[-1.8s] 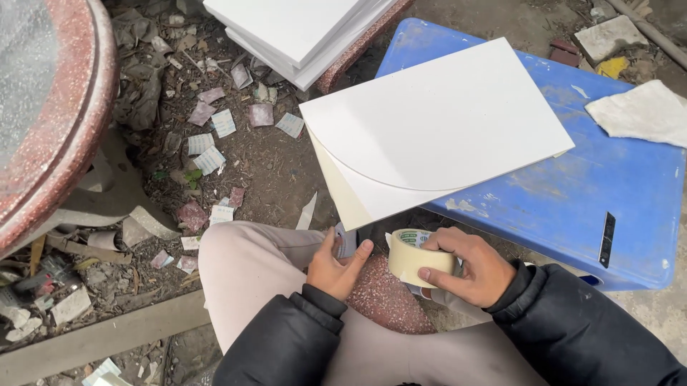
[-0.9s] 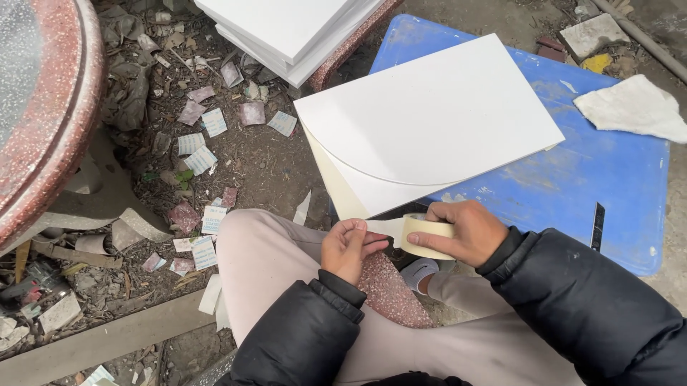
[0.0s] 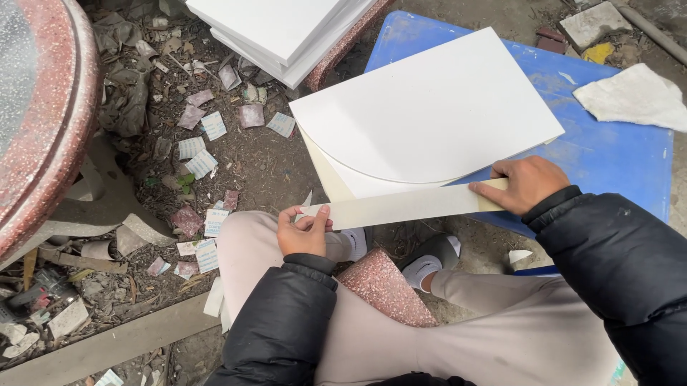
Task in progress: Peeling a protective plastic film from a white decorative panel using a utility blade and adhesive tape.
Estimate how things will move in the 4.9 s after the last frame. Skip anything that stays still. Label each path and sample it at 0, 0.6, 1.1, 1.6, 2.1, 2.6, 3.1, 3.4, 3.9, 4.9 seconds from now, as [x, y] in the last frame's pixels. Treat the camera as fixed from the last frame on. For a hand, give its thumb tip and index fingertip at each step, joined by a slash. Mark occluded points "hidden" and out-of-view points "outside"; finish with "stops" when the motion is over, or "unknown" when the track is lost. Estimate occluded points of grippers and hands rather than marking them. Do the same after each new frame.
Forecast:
roll of beige masking tape: [492, 193] [474, 192] [475, 191] [478, 190] [519, 192] [626, 212] [643, 177] [575, 165] [580, 169] [580, 169]
strip of beige masking tape: hidden hidden hidden hidden hidden hidden [348, 216] [406, 228] [383, 214] [392, 205]
left hand: [325, 206]/[303, 213] [329, 207]/[303, 211] [330, 203]/[303, 204] [336, 208]/[309, 207] [245, 213]/[230, 194] [569, 231]/[566, 228] [358, 138]/[353, 134] [417, 204]/[402, 164] [346, 187]/[305, 164] [338, 209]/[329, 213]
right hand: [473, 186]/[504, 193] [464, 186]/[486, 189] [468, 180]/[490, 187] [471, 181]/[494, 188] [479, 227]/[534, 228] [563, 258]/[645, 252] [667, 165]/[674, 174] [539, 166]/[577, 151] [419, 260]/[421, 245] [454, 184]/[461, 190]

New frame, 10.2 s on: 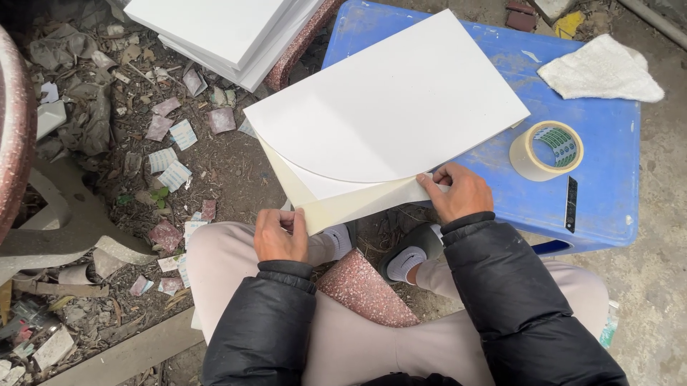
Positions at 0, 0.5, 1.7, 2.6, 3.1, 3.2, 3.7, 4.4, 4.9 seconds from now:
strip of beige masking tape: [362, 202] [371, 201] [364, 204] [364, 204] [364, 204] [364, 204] [364, 204] [364, 204] [382, 193]
left hand: [297, 212]/[293, 221] [365, 229]/[366, 207] [342, 258]/[322, 209] [336, 232]/[308, 208] [306, 229]/[296, 212] [308, 229]/[299, 212] [315, 211]/[319, 208] [320, 203]/[323, 206] [329, 197]/[334, 203]
right hand: [423, 174]/[436, 180] [397, 208]/[399, 192] [390, 209]/[386, 187] [335, 243]/[332, 218] [329, 250]/[319, 224] [326, 254]/[315, 226] [344, 248]/[339, 217] [381, 235]/[373, 189] [440, 201]/[457, 171]

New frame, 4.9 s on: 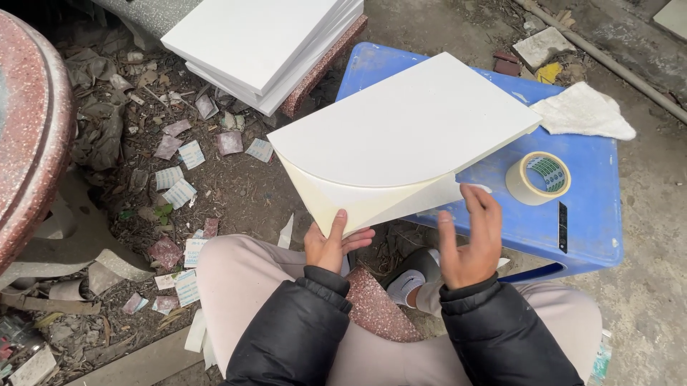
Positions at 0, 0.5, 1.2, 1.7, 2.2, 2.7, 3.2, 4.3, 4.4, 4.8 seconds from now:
white rectangular panel with curved corner: [399, 137] [406, 140] [409, 144] [411, 144] [415, 144] [413, 147] [413, 146] [411, 151] stops
strip of beige masking tape: [395, 204] [419, 201] [401, 215] [409, 213] [410, 214] [410, 214] [411, 216] [406, 227] stops
left hand: [344, 208]/[346, 216] [355, 214]/[349, 214] [367, 219]/[371, 224] [367, 223]/[374, 228] [379, 222]/[382, 229] [374, 229]/[370, 235] [379, 227]/[380, 230] [377, 233]/[378, 237] [378, 234]/[379, 239] [372, 239]/[371, 242]
right hand: [448, 211]/[463, 185] [355, 226]/[396, 179] [419, 200]/[459, 180] [476, 194]/[510, 183] [471, 162]/[472, 163] [407, 214]/[405, 208] [447, 194]/[445, 186] [441, 199]/[442, 198] [450, 197]/[450, 196] [415, 231]/[404, 251]

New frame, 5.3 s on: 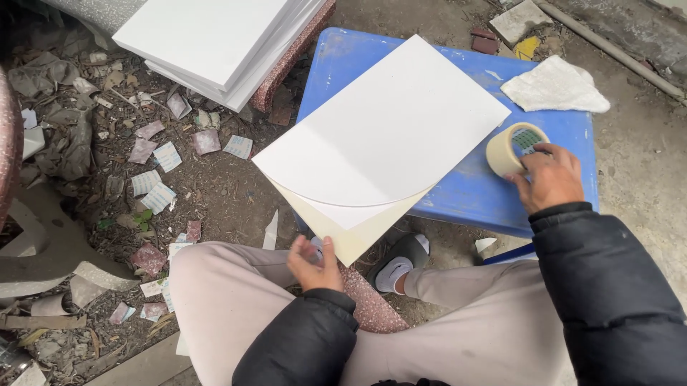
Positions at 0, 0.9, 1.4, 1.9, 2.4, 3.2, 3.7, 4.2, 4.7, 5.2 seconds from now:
roll of beige masking tape: [516, 149] [411, 219] [399, 227] [398, 228] [403, 229] [406, 239] [402, 250] [445, 240] [429, 229] [417, 248]
left hand: [327, 240]/[301, 238] [393, 234]/[389, 225] [375, 238]/[374, 237] [370, 239]/[366, 239] [382, 242]/[372, 227] [378, 236]/[373, 236] [379, 246]/[364, 234] [289, 210]/[283, 210] [290, 208]/[286, 206] [287, 197]/[278, 198]
right hand: [508, 176]/[521, 169] [406, 250]/[413, 243] [392, 258]/[399, 251] [393, 259]/[399, 253] [391, 257]/[397, 255] [386, 260]/[398, 260] [388, 256]/[410, 263] [425, 227]/[451, 242] [415, 215]/[442, 233] [402, 233]/[433, 253]

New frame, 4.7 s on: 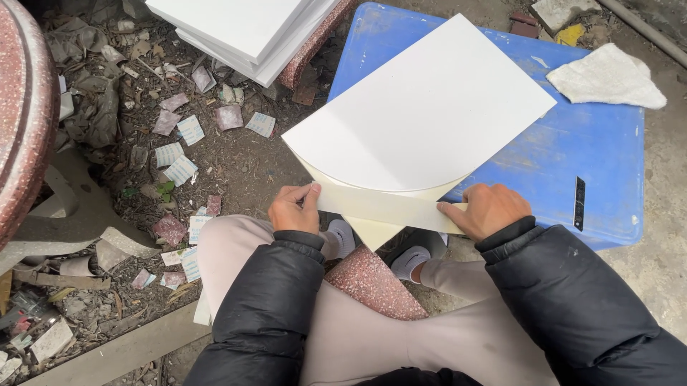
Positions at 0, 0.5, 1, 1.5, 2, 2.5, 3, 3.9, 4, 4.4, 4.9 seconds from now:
roll of beige masking tape: [462, 216] [448, 234] [441, 234] [440, 235] stops
left hand: [316, 185]/[311, 183] [313, 174]/[304, 174] [305, 170]/[298, 171] [305, 169]/[300, 168] [304, 168]/[300, 167] [307, 167]/[301, 167] [316, 172]/[312, 174] [366, 200]/[358, 191] [356, 195]/[343, 183] [332, 186]/[313, 167] [384, 222]/[364, 198]
right hand: [445, 201]/[472, 221] [430, 218]/[461, 240] [422, 216]/[449, 240] [422, 214]/[447, 238] [421, 215]/[446, 239] [424, 213]/[447, 236] [427, 213]/[449, 236] [427, 212]/[448, 235] [426, 212]/[448, 236] stops

